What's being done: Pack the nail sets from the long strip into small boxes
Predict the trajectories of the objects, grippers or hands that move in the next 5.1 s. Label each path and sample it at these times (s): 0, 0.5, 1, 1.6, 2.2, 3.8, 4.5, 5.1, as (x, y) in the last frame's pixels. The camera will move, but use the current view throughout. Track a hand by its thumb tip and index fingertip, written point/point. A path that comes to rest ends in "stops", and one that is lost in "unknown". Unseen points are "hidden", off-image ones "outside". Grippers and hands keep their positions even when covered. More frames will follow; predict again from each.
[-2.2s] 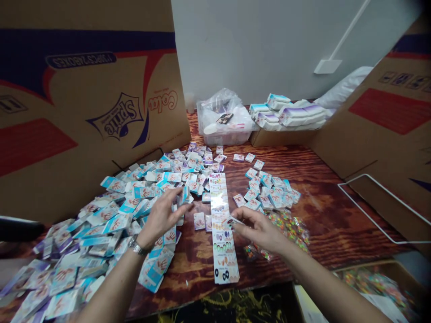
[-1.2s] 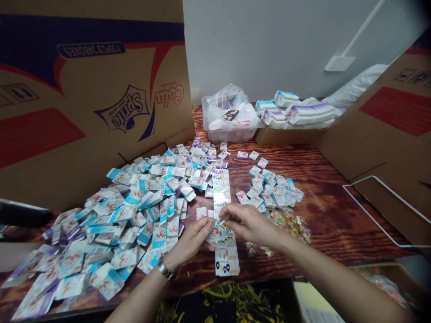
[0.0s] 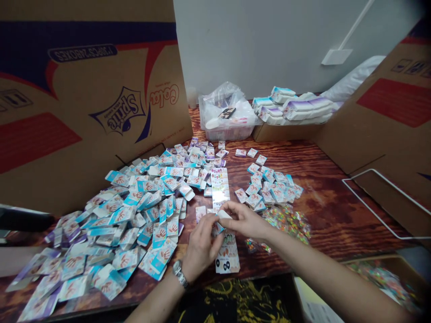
nail set card: hidden hidden hidden hidden hidden (220, 226) (235, 227) (245, 251)
left hand: (218, 232)/(220, 218) (214, 230)/(217, 214) (214, 231)/(211, 212) (216, 229)/(214, 206) (219, 232)/(221, 220) (219, 232)/(220, 216) (227, 231)/(227, 227) (204, 224)/(204, 221)
right hand: (222, 222)/(221, 216) (222, 219)/(217, 218) (221, 221)/(216, 219) (223, 228)/(218, 217) (221, 215)/(216, 200) (221, 221)/(217, 219) (239, 227)/(237, 228) (250, 252)/(242, 246)

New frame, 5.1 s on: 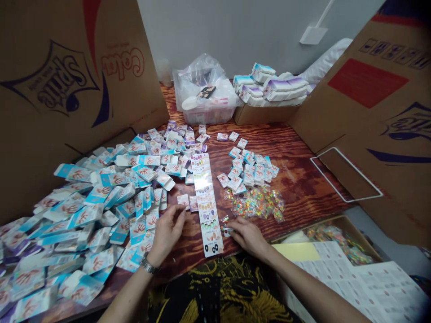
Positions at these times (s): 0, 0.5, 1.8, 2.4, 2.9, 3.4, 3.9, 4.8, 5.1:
small blue and white nail box: hidden hidden (190, 195) (195, 204) (198, 208) (200, 206) (200, 208) stops
nail set card: (228, 231) (226, 222) (203, 193) (202, 202) hidden hidden hidden hidden hidden
left hand: (185, 212)/(186, 209) (181, 213)/(183, 210) (186, 202)/(191, 188) (188, 212)/(193, 196) (193, 215)/(198, 198) (197, 216)/(202, 202) (196, 215)/(199, 199) (193, 216)/(193, 201) (193, 215)/(194, 199)
right hand: (232, 232)/(225, 227) (229, 221)/(226, 214) (211, 197)/(205, 197) (203, 205)/(200, 202) (205, 204)/(197, 195) (206, 208)/(201, 199) (203, 203)/(198, 199) (199, 205)/(197, 203) (202, 207)/(194, 205)

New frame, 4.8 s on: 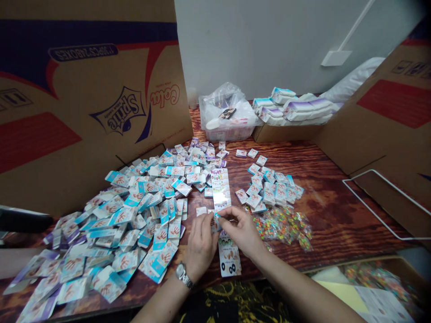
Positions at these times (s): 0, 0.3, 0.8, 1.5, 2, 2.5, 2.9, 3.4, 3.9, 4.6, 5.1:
small blue and white nail box: (217, 221) (216, 223) (219, 226) (265, 202) stops
nail set card: hidden hidden hidden hidden (222, 217) (214, 223) (216, 225) (234, 238) (259, 262) (256, 251) (259, 238)
left hand: (213, 229)/(214, 213) (213, 228)/(215, 211) (214, 229)/(214, 210) (214, 226)/(218, 215) (218, 218)/(222, 224) (216, 220)/(217, 214) (220, 228)/(218, 220) (232, 235)/(233, 229) (220, 225)/(219, 220) (210, 221)/(209, 215) (212, 219)/(213, 215)
right hand: (219, 218)/(217, 217) (222, 220)/(215, 217) (221, 229)/(216, 217) (221, 215)/(215, 203) (235, 202)/(225, 201) (223, 233)/(217, 235) (223, 225)/(216, 224) (242, 240)/(236, 237) (264, 260)/(257, 257) (256, 251)/(256, 253) (261, 239)/(258, 239)

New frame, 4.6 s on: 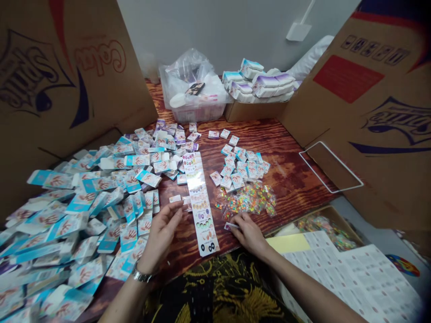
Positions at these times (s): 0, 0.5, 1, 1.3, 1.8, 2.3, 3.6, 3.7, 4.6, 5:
small blue and white nail box: (149, 179) (149, 179) (149, 179) (145, 173) (170, 200) (179, 214) (195, 214) stops
nail set card: (231, 226) (233, 214) (200, 208) (197, 203) (197, 201) (192, 212) hidden hidden hidden hidden
left hand: (182, 210)/(182, 203) (185, 207)/(186, 202) (168, 198)/(172, 190) (151, 178)/(160, 174) (166, 193)/(168, 193) (172, 209)/(173, 200) (189, 227)/(192, 206) (192, 226)/(195, 208) (191, 226)/(187, 206) (189, 223)/(185, 205)
right hand: (231, 226)/(231, 227) (234, 216)/(232, 216) (206, 209)/(201, 207) (205, 206)/(197, 204) (207, 205)/(196, 200) (200, 219)/(189, 215) (203, 222)/(192, 218) (203, 219)/(193, 218) (199, 214)/(194, 215) (202, 222)/(192, 211)

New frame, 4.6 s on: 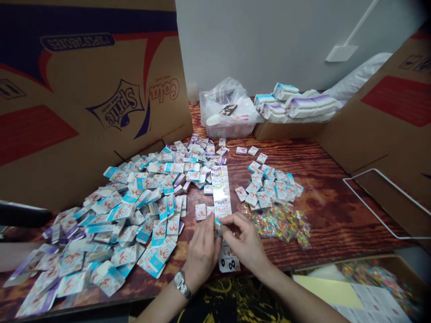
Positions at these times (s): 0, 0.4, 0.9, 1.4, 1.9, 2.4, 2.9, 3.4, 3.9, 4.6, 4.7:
small blue and white nail box: (218, 225) (220, 227) (220, 230) (255, 221) (284, 213) stops
nail set card: hidden hidden hidden hidden hidden (215, 224) (217, 222) (219, 225) (235, 246) (244, 239) (245, 239)
left hand: (215, 236)/(215, 215) (213, 233)/(213, 213) (216, 233)/(212, 212) (215, 235)/(219, 220) (220, 238)/(222, 220) (216, 214)/(216, 210) (221, 225)/(222, 216) (218, 223)/(218, 216) (228, 250)/(231, 245) (205, 225)/(206, 221) (200, 221)/(202, 216)
right hand: (224, 226)/(220, 226) (228, 233)/(220, 220) (224, 240)/(216, 227) (267, 190)/(268, 179) (222, 212)/(217, 208) (226, 228)/(217, 227) (223, 223)/(217, 215) (225, 234)/(219, 230) (244, 247)/(243, 250) (248, 240)/(248, 234) (246, 240)/(246, 240)

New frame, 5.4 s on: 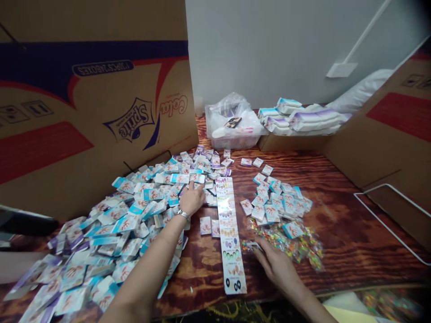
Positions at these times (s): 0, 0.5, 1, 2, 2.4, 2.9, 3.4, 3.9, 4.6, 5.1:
small blue and white nail box: (197, 188) (201, 205) (208, 219) (213, 230) (218, 232) (222, 232) (221, 235) (220, 237) (222, 235) (225, 237)
nail set card: (251, 245) (228, 224) (224, 226) (223, 228) hidden hidden hidden hidden hidden hidden
left hand: (204, 193)/(205, 185) (200, 198)/(199, 195) (206, 217)/(204, 205) (212, 237)/(213, 221) (208, 240)/(216, 221) (214, 245)/(222, 226) (218, 243)/(224, 230) (216, 243)/(219, 224) (220, 243)/(219, 220) (216, 244)/(220, 223)
right hand: (257, 249)/(253, 247) (231, 227)/(228, 224) (225, 230)/(224, 232) (228, 230)/(222, 228) (226, 232)/(222, 225) (226, 233)/(220, 225) (229, 235)/(223, 234) (224, 232)/(220, 228) (228, 237)/(225, 225) (231, 239)/(228, 226)

